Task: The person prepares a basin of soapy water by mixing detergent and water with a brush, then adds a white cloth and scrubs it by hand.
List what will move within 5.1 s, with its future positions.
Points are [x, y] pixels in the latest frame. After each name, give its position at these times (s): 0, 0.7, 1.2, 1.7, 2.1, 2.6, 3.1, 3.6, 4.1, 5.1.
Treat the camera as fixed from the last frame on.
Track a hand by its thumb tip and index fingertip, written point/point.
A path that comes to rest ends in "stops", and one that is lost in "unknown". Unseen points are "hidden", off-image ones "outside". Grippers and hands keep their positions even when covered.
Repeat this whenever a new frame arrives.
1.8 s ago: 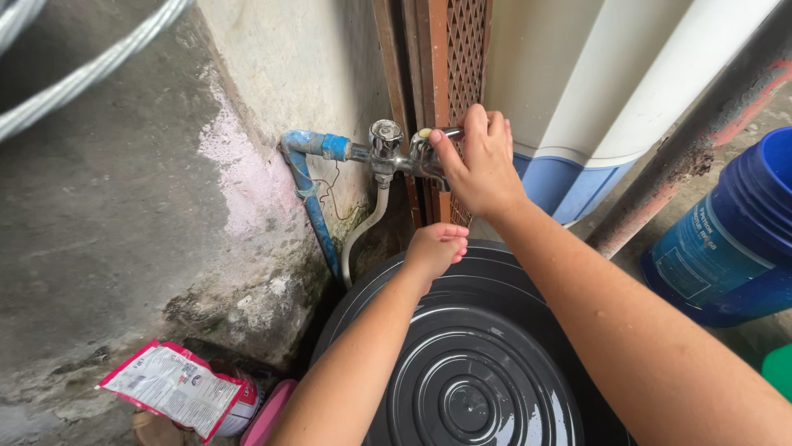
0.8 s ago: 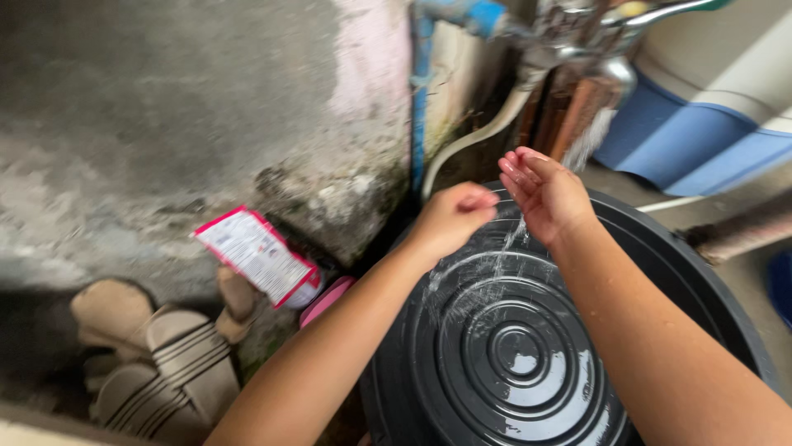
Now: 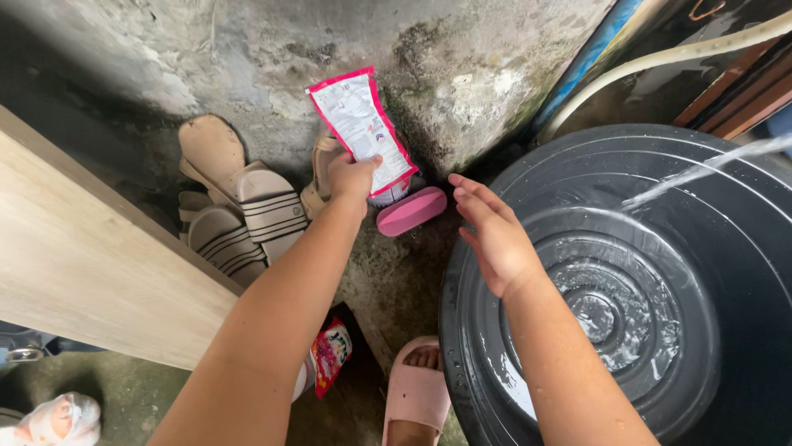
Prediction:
pink Surf detergent sachet: [363, 129] [542, 184] [707, 214] [730, 234] [720, 241] [705, 253] [715, 271] [732, 265] [687, 295] [599, 305]
left hand: [380, 160]/[374, 153] [491, 220]/[481, 203] [612, 227]/[600, 212] [633, 231]/[630, 221] [633, 235]/[623, 222] [626, 247]/[613, 236] [667, 253]/[677, 227] [693, 258]/[691, 240] [656, 274]/[671, 270] [603, 281]/[599, 269]
right hand: [461, 194]/[448, 178] [510, 229]/[501, 219] [602, 251]/[582, 250] [632, 304]/[637, 303] [624, 298]/[622, 297] [639, 299]/[649, 298] [671, 280]/[676, 285] [686, 275]/[691, 274] [713, 287]/[646, 285] [652, 292]/[627, 291]

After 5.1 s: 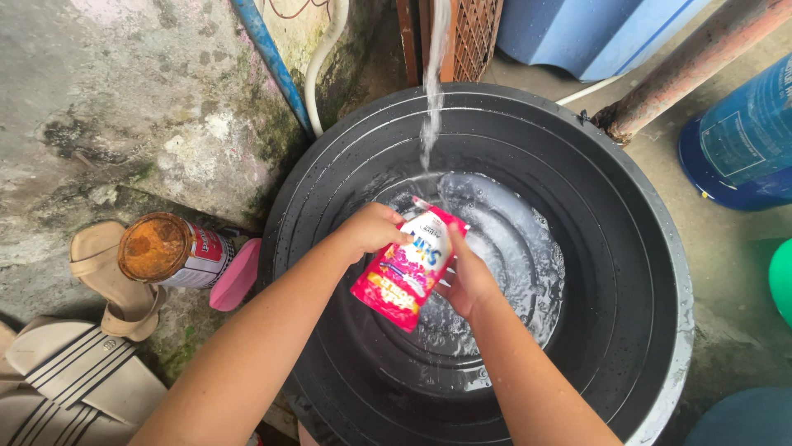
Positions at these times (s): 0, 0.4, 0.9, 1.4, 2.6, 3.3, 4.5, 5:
pink Surf detergent sachet: [410, 266] [414, 266] [398, 227] [220, 231] [80, 201] stops
pink Surf detergent sachet: hidden hidden hidden outside outside outside [389, 320] [405, 320]
left hand: [411, 239]/[411, 228] [414, 240]/[408, 247] [385, 228]/[376, 219] [181, 256]/[186, 231] [72, 312]/[60, 296] outside [358, 334]/[330, 308] [369, 278]/[368, 270]
right hand: [447, 233]/[436, 238] [443, 247]/[441, 253] [446, 232]/[462, 236] [253, 225]/[252, 209] [43, 357]/[66, 340] outside [401, 293]/[391, 289] [427, 289]/[410, 289]

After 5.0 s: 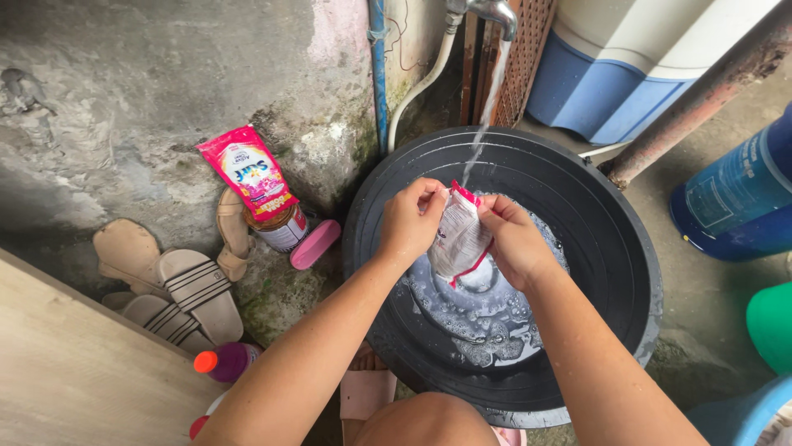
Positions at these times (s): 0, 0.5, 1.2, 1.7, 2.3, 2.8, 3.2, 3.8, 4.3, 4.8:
pink Surf detergent sachet: [459, 235] [467, 236] [460, 180] [452, 182] [458, 190] [458, 194] [454, 193] [435, 209] [422, 254] [303, 240]
left hand: [447, 191]/[445, 190] [418, 195]/[422, 188] [409, 169]/[424, 170] [435, 200]/[410, 149] [443, 206]/[426, 153] [443, 209]/[427, 157] [439, 209]/[423, 156] [413, 232]/[392, 186] [425, 266]/[416, 241] [283, 232]/[280, 225]
right hand: [478, 204]/[467, 205] [476, 203]/[470, 201] [518, 199]/[515, 188] [519, 210]/[522, 198] [499, 211]/[500, 219] [498, 210]/[496, 213] [496, 212]/[493, 215] [488, 210]/[485, 210] [432, 253]/[424, 250] [316, 233]/[322, 211]

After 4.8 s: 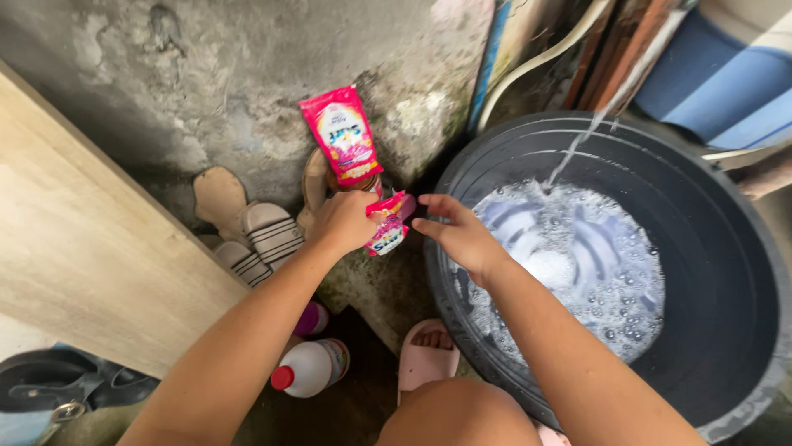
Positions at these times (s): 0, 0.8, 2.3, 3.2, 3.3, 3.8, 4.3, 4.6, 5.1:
pink Surf detergent sachet: [389, 223] [306, 250] stops
pink scrub brush: [406, 207] [386, 208] [575, 124] [594, 137] [596, 137] [605, 139] [611, 216] [606, 246] [576, 277]
large black plastic basin: [606, 275] [606, 275] [606, 275] [606, 275] [606, 275] [606, 275] [640, 266] [614, 259] [606, 277]
left hand: [380, 214]/[376, 206] [371, 228]/[369, 216] [562, 138]/[575, 131] [610, 90]/[619, 76] [618, 75]/[625, 64] [655, 68]/[653, 74] [507, 187]/[513, 149] [481, 177]/[489, 140] [531, 232]/[529, 191]
right hand: [418, 222]/[424, 197] [398, 211]/[395, 206] [579, 187]/[590, 166] [592, 114]/[610, 117] [600, 104]/[601, 112] [602, 111]/[610, 109] [623, 201]/[638, 200] [620, 255]/[627, 244] [600, 289]/[584, 287]

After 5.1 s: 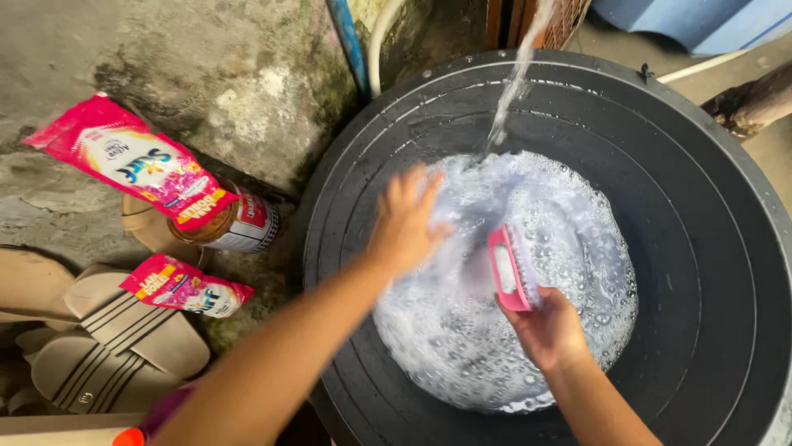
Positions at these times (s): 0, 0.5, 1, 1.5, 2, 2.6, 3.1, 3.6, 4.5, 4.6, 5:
pink scrub brush: [512, 268] [425, 218] [483, 241] [464, 289] [551, 333] [500, 304] [536, 329] [595, 277] [521, 261] [557, 303] [503, 205]
left hand: [444, 232]/[433, 180] [438, 246]/[417, 197] [475, 266]/[494, 222] [462, 308]/[470, 273] [536, 350]/[558, 315] [485, 323]/[523, 296] [519, 346]/[541, 308] [583, 306]/[606, 257] [519, 283]/[531, 241] [546, 329]/[570, 290] [498, 231]/[514, 188]
right hand: [538, 289]/[520, 285] [648, 316]/[691, 263] [727, 291]/outside [728, 328]/outside [731, 332]/outside [734, 333]/outside [734, 335]/outside [732, 335]/outside [734, 335]/outside [733, 333]/outside [736, 328]/outside

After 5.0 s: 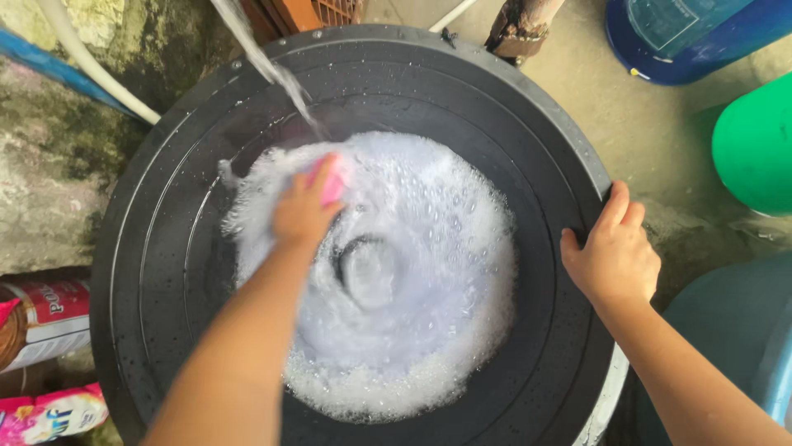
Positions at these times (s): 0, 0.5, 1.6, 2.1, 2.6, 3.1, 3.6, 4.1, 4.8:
pink scrub brush: [329, 180] [367, 337] [382, 169] [428, 359] [300, 229] [399, 206] [405, 304] [312, 318] [356, 304]
left hand: [338, 208]/[331, 158] [370, 348]/[390, 320] [352, 185]/[378, 148] [407, 360]/[427, 344] [297, 267]/[297, 211] [390, 236]/[393, 184] [390, 344]/[407, 285] [303, 357]/[306, 295] [331, 337]/[354, 280]
right hand: [565, 232]/[625, 182] [571, 235]/[627, 186] [563, 236]/[623, 176] [563, 238]/[616, 171] [548, 262]/[548, 207] [442, 384]/[434, 346] [444, 322]/[444, 289] [436, 283]/[456, 243] [426, 343]/[427, 311]

